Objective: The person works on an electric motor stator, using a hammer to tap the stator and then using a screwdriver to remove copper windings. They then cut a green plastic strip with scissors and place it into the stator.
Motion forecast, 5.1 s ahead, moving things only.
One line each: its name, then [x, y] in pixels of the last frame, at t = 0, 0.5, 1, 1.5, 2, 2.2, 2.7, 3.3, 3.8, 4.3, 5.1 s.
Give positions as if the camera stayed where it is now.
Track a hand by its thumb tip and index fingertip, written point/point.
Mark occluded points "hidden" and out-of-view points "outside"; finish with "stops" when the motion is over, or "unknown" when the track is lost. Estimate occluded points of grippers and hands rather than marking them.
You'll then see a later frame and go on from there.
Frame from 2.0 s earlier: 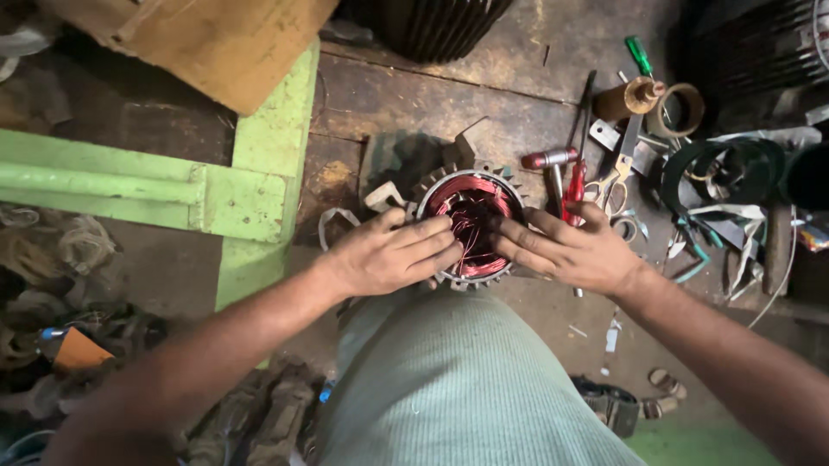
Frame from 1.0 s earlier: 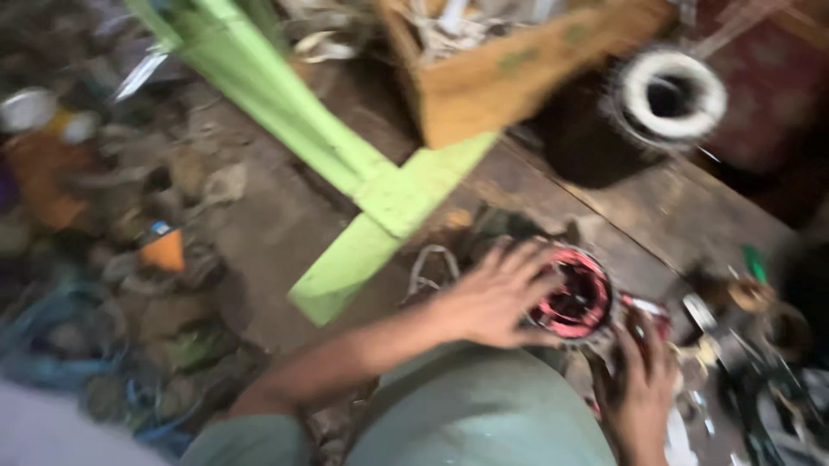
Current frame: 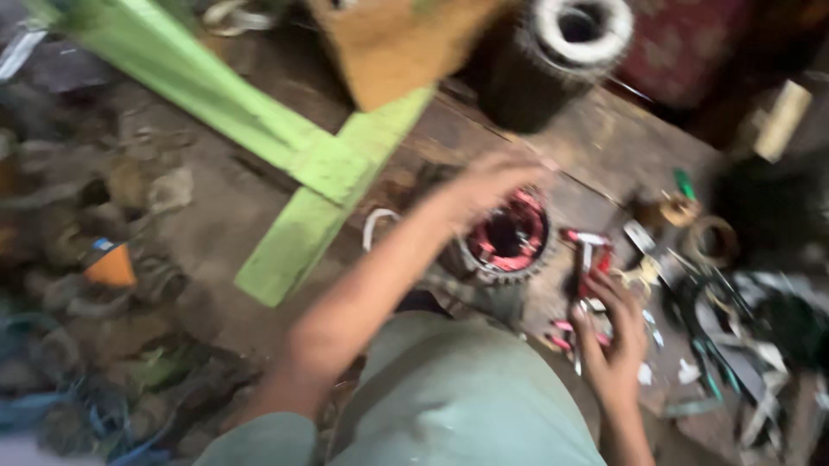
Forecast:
red-handled screwdriver: [605, 255] [605, 255] [605, 255] [605, 255] [605, 255] [605, 255] [605, 255] [605, 255] [640, 248] [653, 270] [682, 324]
left hand: [543, 172]/[554, 169] [496, 219]/[536, 169] [552, 157]/[564, 164] [557, 235]/[585, 237] [528, 119]/[530, 100] [576, 212]/[575, 197] [488, 260]/[495, 237] [488, 142]/[467, 177] [513, 296]/[523, 278] [504, 267]/[520, 239] [514, 275]/[500, 251]
right hand: [576, 312]/[587, 285] [505, 249]/[514, 252] [516, 279]/[518, 277] [515, 273]/[549, 255] outside outside/[712, 405] [530, 313]/[544, 297] [568, 280]/[601, 260] [628, 274]/[651, 275] [699, 284]/[678, 243] outside/[750, 336]

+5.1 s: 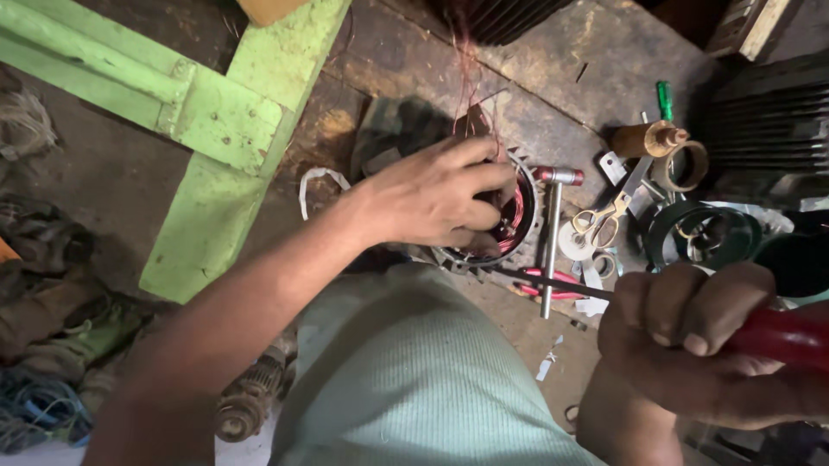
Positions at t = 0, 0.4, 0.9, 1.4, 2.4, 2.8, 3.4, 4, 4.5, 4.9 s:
small motor stator with copper windings: [482, 207] [485, 209] [489, 227] [481, 208] [480, 210] [480, 209] [478, 210] [474, 210] [478, 210] [483, 212]
red-handled screwdriver: [686, 317] [659, 309] [545, 392] [575, 260] [697, 358] [688, 310] [617, 425] [589, 227] [665, 324] [592, 154]
left hand: [492, 257]/[473, 223] [498, 256]/[478, 224] [498, 267]/[482, 238] [496, 235]/[511, 211] [496, 239]/[482, 225] [489, 236]/[474, 219] [493, 232]/[468, 225] [479, 243]/[473, 231] [478, 235]/[458, 224] [486, 236]/[463, 232]
right hand: outside/[759, 331] [751, 354]/[680, 312] outside/[539, 424] [519, 233]/[537, 252] [703, 353]/[661, 349] [716, 316]/[651, 306] [580, 461]/[577, 429] [514, 211]/[543, 237] [609, 307]/[609, 317] [615, 92]/[616, 140]

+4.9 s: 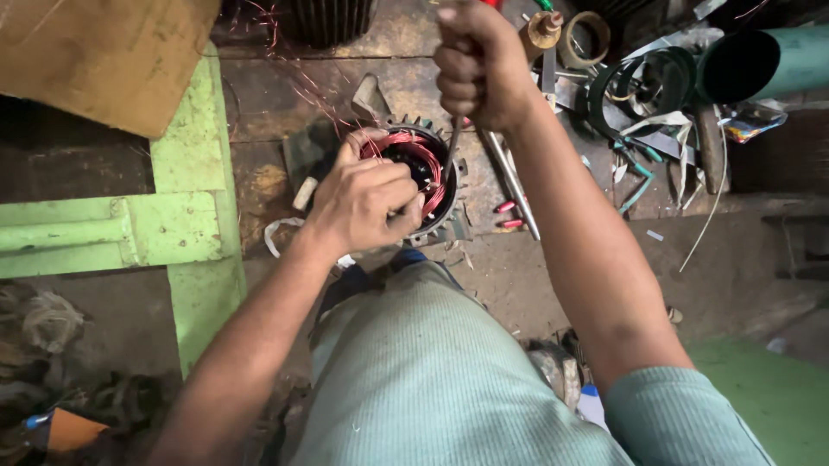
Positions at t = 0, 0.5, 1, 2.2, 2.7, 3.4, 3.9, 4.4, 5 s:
red-handled screwdriver: [466, 78] [535, 202] [547, 234] [558, 232] [483, 360] [421, 144] [508, 185] [669, 123] [568, 56]
left hand: [419, 197]/[401, 204] [441, 192]/[422, 184] [451, 186]/[424, 180] [443, 182]/[422, 175] [452, 187]/[423, 176] [394, 163]/[368, 138] [380, 117]/[309, 82] [405, 112]/[375, 99] [399, 167]/[347, 127]
right hand: [447, 16]/[479, 54] [514, 199]/[529, 193] [572, 249]/[561, 228] [576, 204]/[551, 227] [497, 424]/[493, 384] [369, 145]/[400, 157] [471, 191]/[490, 196] [816, 166]/[735, 140] [729, 55]/[598, 33]

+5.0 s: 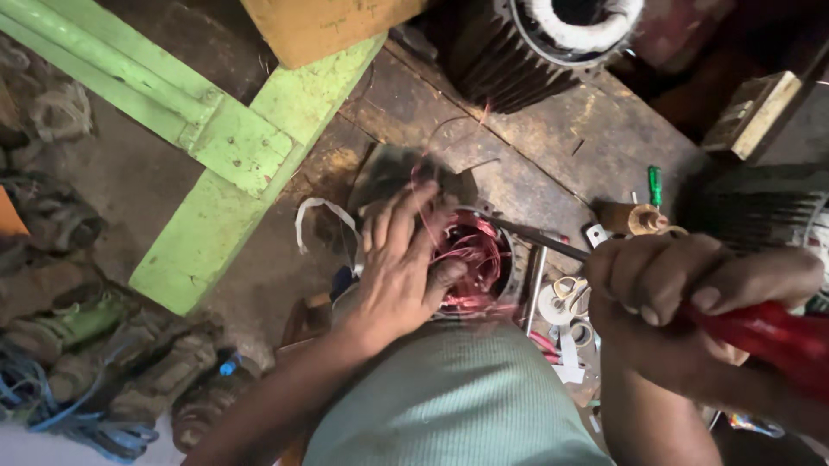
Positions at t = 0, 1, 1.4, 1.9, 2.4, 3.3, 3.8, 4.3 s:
red-handled screwdriver: [674, 298] [579, 185] [568, 305] [598, 320] [439, 319] [391, 365] [454, 340] [568, 247]
left hand: [465, 261]/[449, 197] [452, 257]/[456, 231] [448, 255]/[450, 233] [452, 281]/[424, 224] [427, 263]/[415, 219] [418, 271]/[419, 237] [421, 260]/[412, 218] [419, 262]/[411, 224]
right hand: [816, 421]/[712, 303] [591, 194]/[569, 211] [558, 310]/[552, 308] [602, 323]/[574, 345] [420, 386]/[439, 355] [393, 427]/[382, 377] [422, 404]/[448, 362] [561, 274]/[552, 261]

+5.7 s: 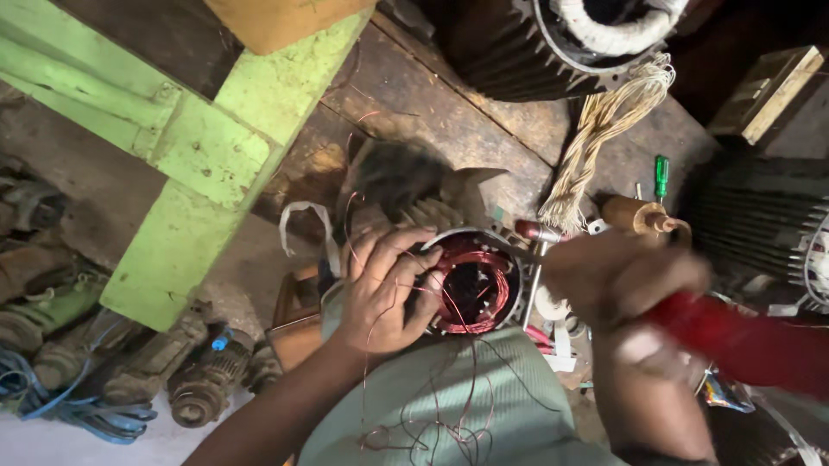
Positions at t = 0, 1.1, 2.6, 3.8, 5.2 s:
small motor stator with copper windings: [471, 280] [463, 283] [455, 284] stops
red-handled screwdriver: [648, 311] [730, 390] [489, 270] stops
green-handled scissors: hidden hidden [636, 355] [599, 401] [597, 266]
bundle of cream string: [598, 129] [598, 129] [598, 129] [583, 136] [566, 140]
left hand: [438, 283]/[435, 255] [461, 250]/[493, 241] [309, 334]/[315, 330] [563, 196]/[568, 202] [606, 207]/[607, 198]
right hand: [668, 326]/[641, 310] [794, 443]/[753, 382] [563, 369]/[567, 369] [595, 414]/[593, 406] [573, 278]/[580, 265]

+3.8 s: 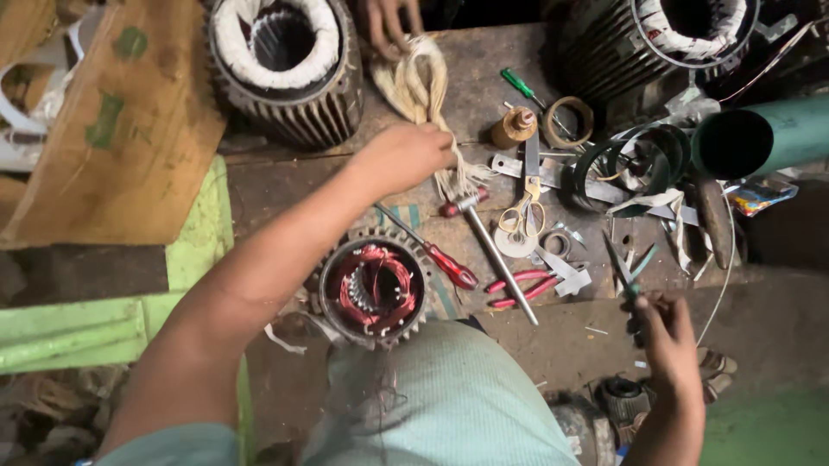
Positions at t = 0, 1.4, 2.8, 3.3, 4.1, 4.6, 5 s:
green-handled scissors: [632, 287] [513, 187] [484, 166] [536, 162] [512, 199] [508, 215] [513, 219]
bundle of cream string: [425, 110] [416, 123] [417, 126] [421, 123] stops
left hand: [436, 163]/[446, 163] [473, 144]/[469, 137] [478, 170]/[450, 165] [483, 154]/[436, 149] [211, 253]/[194, 243] [244, 315]/[240, 308] [253, 281]/[247, 274]
right hand: [645, 301]/[645, 296] [508, 210]/[514, 195] [468, 195]/[474, 162] [515, 192]/[528, 167] [517, 225]/[520, 191] [513, 250]/[522, 210] [497, 320]/[506, 296]

